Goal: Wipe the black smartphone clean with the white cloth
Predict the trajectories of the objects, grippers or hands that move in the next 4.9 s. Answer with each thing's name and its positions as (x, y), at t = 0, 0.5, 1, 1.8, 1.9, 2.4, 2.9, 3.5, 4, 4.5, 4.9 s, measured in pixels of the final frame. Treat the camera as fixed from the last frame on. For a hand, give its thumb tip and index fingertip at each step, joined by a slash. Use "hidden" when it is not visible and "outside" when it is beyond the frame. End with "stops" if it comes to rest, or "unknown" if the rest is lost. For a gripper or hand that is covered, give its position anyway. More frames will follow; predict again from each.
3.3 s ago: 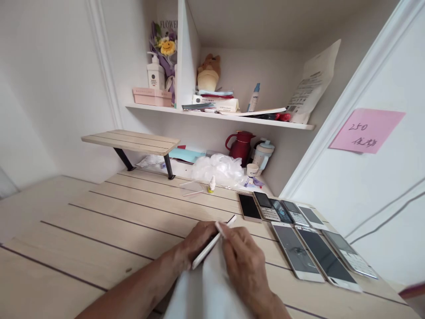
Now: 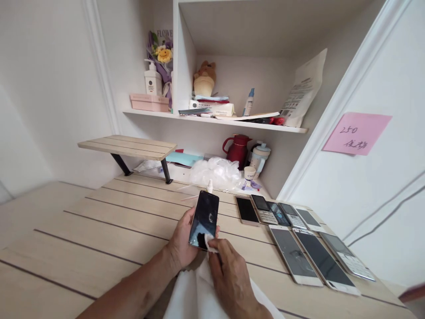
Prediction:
black smartphone: (204, 221) (211, 225) (210, 224) (214, 226) (213, 227) (208, 224) (211, 225) (217, 231) (221, 235) (220, 241) (219, 243)
white cloth: (199, 291) (192, 296) (194, 295) (192, 297) (203, 291) (202, 293) (194, 299) (206, 292) (207, 292) (215, 284) (214, 286)
left hand: (201, 209)/(213, 216) (206, 217)/(216, 226) (206, 217)/(214, 221) (211, 217)/(223, 226) (212, 217)/(222, 227) (207, 214)/(216, 220) (208, 215)/(220, 225) (215, 221)/(220, 235) (219, 227)/(223, 242) (222, 229)/(229, 243) (222, 229)/(230, 245)
right hand: (216, 252)/(208, 249) (203, 264)/(193, 249) (211, 259)/(198, 242) (208, 259)/(198, 251) (215, 252)/(206, 244) (217, 253)/(208, 243) (214, 258)/(203, 255) (218, 248)/(209, 246) (220, 244)/(215, 243) (236, 230)/(234, 231) (234, 232)/(233, 233)

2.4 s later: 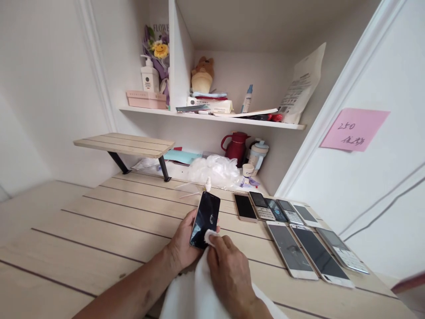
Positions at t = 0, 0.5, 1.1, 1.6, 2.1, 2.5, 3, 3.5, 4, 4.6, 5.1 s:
black smartphone: (205, 221) (208, 222) (214, 227) (218, 231) (217, 238) (216, 239) (222, 241) (220, 239) (220, 238) (216, 238) (218, 233)
white cloth: (199, 288) (191, 294) (203, 287) (204, 287) (211, 280) (211, 281) (192, 294) (194, 293) (210, 284) (216, 278) (221, 274)
left hand: (204, 211)/(213, 217) (205, 212)/(217, 222) (212, 218)/(217, 231) (216, 223)/(220, 238) (219, 225)/(226, 239) (219, 225)/(227, 241) (211, 218)/(227, 244) (206, 214)/(223, 242) (220, 225)/(226, 245) (220, 228)/(221, 245) (222, 228)/(230, 232)
right hand: (214, 249)/(205, 240) (211, 254)/(201, 251) (215, 244)/(206, 243) (216, 240)/(212, 239) (232, 226)/(230, 227) (230, 228)/(229, 229) (211, 251)/(202, 243) (210, 249)/(202, 240) (226, 233)/(220, 224) (241, 220)/(239, 213) (238, 222)/(240, 210)

